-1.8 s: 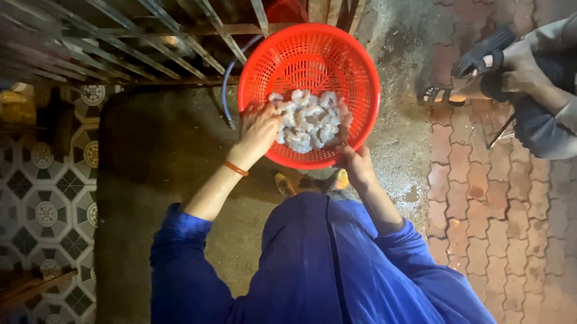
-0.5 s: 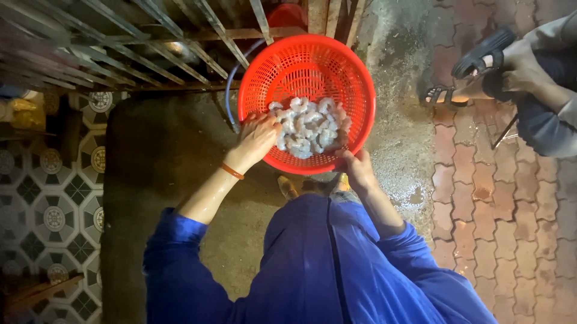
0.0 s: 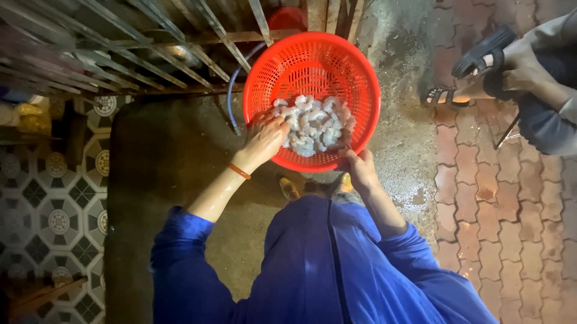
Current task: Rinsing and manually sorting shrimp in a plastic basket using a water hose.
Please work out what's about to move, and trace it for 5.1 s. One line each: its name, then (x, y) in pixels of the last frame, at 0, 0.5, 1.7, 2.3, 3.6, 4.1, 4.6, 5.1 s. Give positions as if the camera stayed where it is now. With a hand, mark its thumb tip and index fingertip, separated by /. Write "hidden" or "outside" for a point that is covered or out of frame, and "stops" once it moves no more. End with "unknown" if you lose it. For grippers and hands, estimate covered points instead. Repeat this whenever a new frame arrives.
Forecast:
red plastic colander basket: (312, 102) (312, 103) (318, 93) (313, 90) (312, 96) (314, 92) (317, 89) (312, 90)
left hand: (282, 136)/(282, 133) (283, 137)/(284, 134) (282, 118)/(283, 114) (281, 122)/(281, 116) (300, 155)/(300, 149) (301, 145)/(293, 141) (302, 117)/(303, 116) (288, 94)/(293, 88)

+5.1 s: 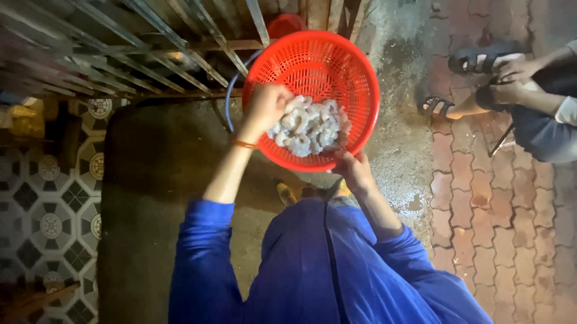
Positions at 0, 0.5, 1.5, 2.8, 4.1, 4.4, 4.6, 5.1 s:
red plastic colander basket: (312, 101) (317, 107) (321, 101) (320, 106) (318, 109) (318, 104) (296, 103) (303, 106)
left hand: (289, 105)/(294, 99) (292, 94)/(295, 91) (198, 98)/(183, 78) (295, 112)/(295, 113) (183, 104)/(183, 94) (199, 93)/(201, 93) (233, 102)/(234, 81) unknown
right hand: (334, 150)/(335, 146) (339, 153)/(341, 150) (344, 154)/(344, 152) (343, 154)/(342, 152) (346, 157)/(339, 156) (340, 154)/(336, 157) (325, 149)/(325, 148) (329, 139)/(331, 144)

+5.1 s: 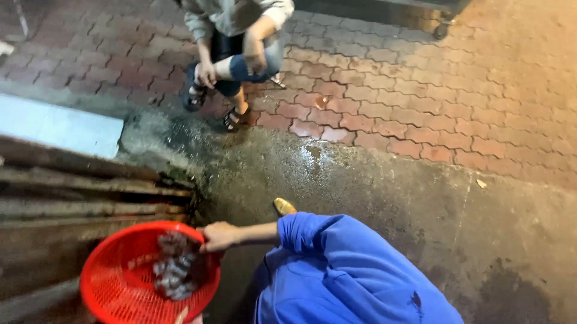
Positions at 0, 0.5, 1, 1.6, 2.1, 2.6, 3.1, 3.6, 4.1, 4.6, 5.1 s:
red plastic colander basket: (151, 274) (146, 262) (168, 259) (158, 261) (142, 277) (146, 277) (150, 277) (153, 279) stops
pile of peeled raw shrimp: (177, 267) (165, 262) (179, 268) (165, 261) (156, 279) (160, 270) (161, 277) (159, 285) (168, 276) (173, 271) (178, 265)
right hand: (195, 252)/(206, 246) (196, 237)/(201, 238) (196, 237)/(202, 241) (191, 234)/(193, 234) (184, 251)/(188, 250) (191, 254)/(194, 251) (195, 253)/(200, 251) (196, 256)/(200, 251) (202, 251)/(206, 248) stops

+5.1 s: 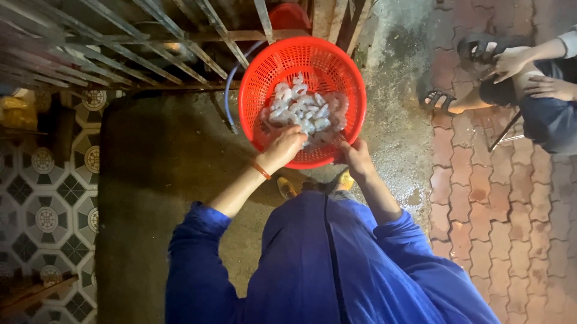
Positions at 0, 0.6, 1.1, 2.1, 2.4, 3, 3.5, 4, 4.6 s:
red plastic colander basket: (302, 103) (308, 103) (308, 107) (308, 110) stops
pile of peeled raw shrimp: (304, 113) (308, 116) (308, 120) (314, 124) (314, 124) (308, 124) (311, 124) stops
left hand: (305, 146)/(305, 140) (262, 119)/(264, 116) (267, 106)/(269, 107) (310, 108)/(309, 107) (301, 112)/(301, 109) (251, 111)/(248, 112) (283, 144)/(282, 143) (289, 143)/(288, 141) (286, 137)/(285, 138)
right hand: (334, 141)/(334, 141) (337, 142)/(339, 142) (338, 146)/(337, 146) (344, 149)/(340, 150) (344, 152)/(341, 151) stops

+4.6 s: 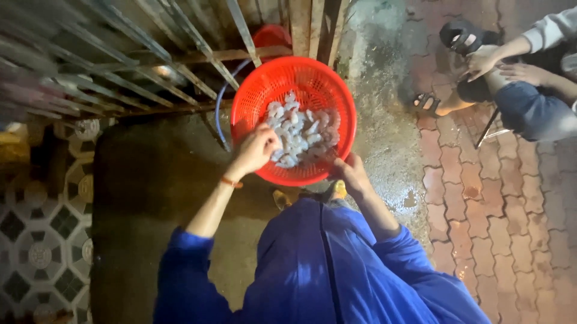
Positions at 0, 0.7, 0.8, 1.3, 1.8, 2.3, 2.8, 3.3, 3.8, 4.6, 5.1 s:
red plastic colander basket: (294, 121) (294, 124) (293, 123) (298, 120) (297, 121) (293, 125) (285, 122) (278, 119) (280, 117) (279, 118) (279, 123)
pile of peeled raw shrimp: (300, 131) (302, 135) (300, 134) (298, 131) (297, 134) (292, 135) (292, 131) (283, 127) (288, 126) (286, 129) (286, 134)
left hand: (275, 146)/(274, 146) (289, 121)/(290, 119) (293, 123)/(294, 122) (245, 126)/(250, 124) (181, 122)/(165, 105) (227, 116)/(231, 107) (297, 141)/(301, 136) (303, 136)/(301, 131) (287, 123)/(288, 117) (276, 131)/(277, 122) (274, 125)/(270, 127)
right hand: (331, 159)/(329, 156) (332, 158)/(328, 157) (332, 159)/(329, 158) (335, 161)/(332, 157) (334, 162)/(332, 157) (329, 165)/(327, 159) (326, 165)/(322, 161) (319, 160)/(317, 158) (323, 160)/(320, 155) (317, 161)/(316, 157) (318, 165)/(318, 160)

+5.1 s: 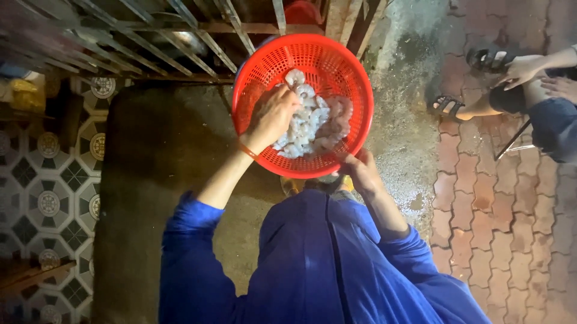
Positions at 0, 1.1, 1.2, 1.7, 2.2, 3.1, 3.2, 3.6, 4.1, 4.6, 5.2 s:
red plastic colander basket: (303, 106) (313, 107) (313, 105) (319, 105) (304, 105) (305, 110) (305, 111) (316, 108) (310, 94) (322, 99) (323, 90)
pile of peeled raw shrimp: (308, 118) (312, 117) (312, 116) (316, 117) (311, 115) (312, 122) (312, 122) (311, 119) (311, 100) (313, 108) (317, 105)
left hand: (297, 107)/(293, 109) (291, 93)/(289, 93) (293, 93)/(292, 93) (188, 97)/(184, 92) (288, 113)/(286, 110) (289, 124)/(284, 129) (289, 124)/(284, 128) (268, 107)/(261, 92) (291, 143)/(279, 135) (301, 145)/(292, 136) (293, 127)/(265, 115)
right hand: (337, 155)/(337, 149) (343, 155)/(342, 149) (343, 154)/(342, 149) (350, 154)/(348, 149) (337, 152)/(337, 147) (336, 158)/(336, 153) (338, 159)/(337, 153) (342, 158)/(342, 152) (340, 138)/(336, 136) (346, 140)/(343, 138) (348, 145)/(346, 142)

